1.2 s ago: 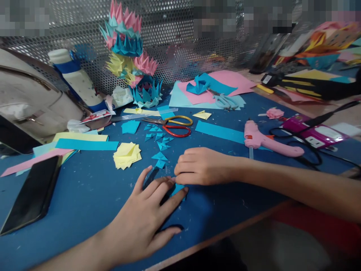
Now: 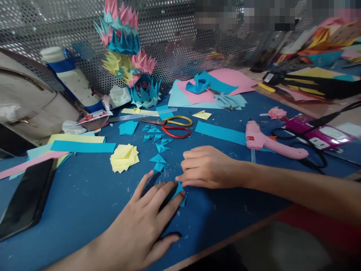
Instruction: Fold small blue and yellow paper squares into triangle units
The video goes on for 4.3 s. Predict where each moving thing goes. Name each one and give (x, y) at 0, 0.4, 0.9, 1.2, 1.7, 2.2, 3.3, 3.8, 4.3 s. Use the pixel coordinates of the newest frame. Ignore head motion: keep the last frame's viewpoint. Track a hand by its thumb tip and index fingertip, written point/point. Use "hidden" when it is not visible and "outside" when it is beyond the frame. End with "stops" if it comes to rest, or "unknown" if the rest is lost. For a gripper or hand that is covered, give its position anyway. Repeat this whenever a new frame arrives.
small blue folded paper: (180, 191) (178, 190) (179, 189) (177, 198) (173, 202) (178, 207) (177, 198) (173, 198) (172, 199)
left hand: (177, 234)/(187, 195) (182, 235)/(188, 197) (178, 206)/(183, 201) (162, 194)/(172, 208) (152, 190)/(171, 197) (174, 205)/(178, 211) (176, 209)/(173, 216) (169, 236)/(171, 221) (180, 259)/(181, 228)
right hand: (183, 184)/(182, 180) (191, 202)/(190, 195) (187, 185)/(185, 188) (185, 173)/(185, 179) (180, 198)/(177, 194) (178, 207)/(181, 199) (188, 223)/(184, 218) (188, 224)/(186, 217) (188, 223)/(182, 217)

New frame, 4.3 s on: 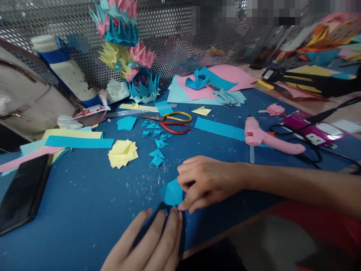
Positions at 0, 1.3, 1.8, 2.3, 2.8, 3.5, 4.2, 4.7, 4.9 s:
left hand: (181, 252)/(182, 222) (184, 248)/(184, 208) (180, 235)/(182, 203) (179, 229)/(183, 201) (177, 226)/(183, 201) (178, 230)/(182, 202) (180, 233)/(182, 203) (179, 230)/(183, 205) (178, 230)/(183, 205)
right hand: (189, 217)/(183, 212) (175, 181)/(176, 182) (174, 183)/(174, 184) (180, 183)/(177, 184) (178, 184)/(177, 184) (180, 185)/(179, 183) (181, 188)/(179, 184) (178, 188)/(170, 184) (185, 190)/(177, 186)

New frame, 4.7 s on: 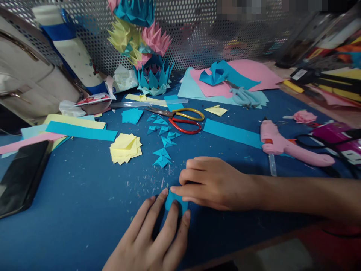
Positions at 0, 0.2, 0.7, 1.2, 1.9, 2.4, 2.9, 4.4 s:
left hand: (180, 242)/(187, 215) (179, 241)/(187, 215) (189, 256)/(186, 215) (193, 270)/(186, 217) outside/(186, 213) outside/(187, 215) (183, 252)/(177, 203) (172, 185)/(171, 191)
right hand: (184, 197)/(174, 190) (192, 200)/(183, 194) (180, 197)/(182, 186) (184, 191)/(183, 190) (175, 199)/(181, 191) (175, 194)/(179, 189) (177, 188)/(179, 189) (181, 190)/(178, 192)

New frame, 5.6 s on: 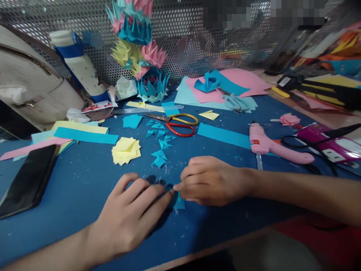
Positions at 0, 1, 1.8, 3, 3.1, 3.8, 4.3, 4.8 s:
small blue folded paper: (178, 199) (171, 200) (178, 187) (177, 193) stops
left hand: (166, 202)/(173, 194) (165, 184)/(174, 200) (174, 219)/(184, 199) (172, 219)/(189, 201) (172, 218)/(188, 200) (174, 221)/(187, 200) (174, 221)/(188, 200) (171, 220)/(185, 204)
right hand: (189, 199)/(181, 195) (177, 194)/(176, 188) (185, 181)/(180, 185) (177, 193)/(180, 189) (177, 193)/(181, 189) (180, 182)/(181, 182) (192, 201)/(189, 194) (187, 195)/(192, 190)

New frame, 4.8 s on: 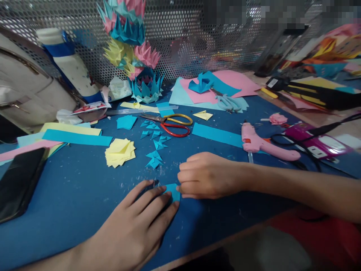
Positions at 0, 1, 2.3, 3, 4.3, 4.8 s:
left hand: (166, 222)/(180, 205) (165, 220)/(181, 202) (163, 193)/(160, 189) (160, 189)/(158, 192) (157, 213)/(165, 196) (163, 184)/(161, 191)
right hand: (182, 195)/(187, 190) (175, 195)/(175, 192) (168, 192)/(174, 187) (173, 185)/(180, 187) (183, 193)/(186, 189) (172, 187)/(175, 185)

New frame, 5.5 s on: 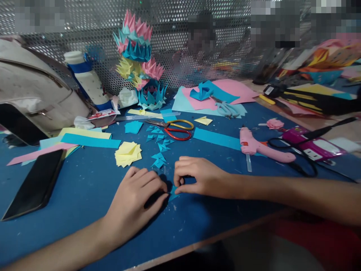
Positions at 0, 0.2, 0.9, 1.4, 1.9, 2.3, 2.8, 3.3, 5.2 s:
small blue folded paper: (173, 193) (176, 190) (176, 191) (175, 188) (175, 191) (173, 190) (174, 190) (176, 189) (154, 168)
left hand: (168, 190)/(168, 194) (171, 188)/(169, 191) (173, 187)/(169, 195) (174, 197)/(172, 200) (166, 207)/(175, 198) (163, 207)/(172, 199) (163, 207)/(171, 197) (164, 204)/(173, 195) (151, 166)/(154, 157)
right hand: (175, 193)/(179, 188) (176, 189)/(176, 187) (179, 187)/(186, 188) (180, 189)/(183, 188) (178, 188)/(177, 189) (178, 188)/(180, 192) (182, 195)/(182, 194) (186, 191)/(186, 191) (151, 169)/(162, 172)

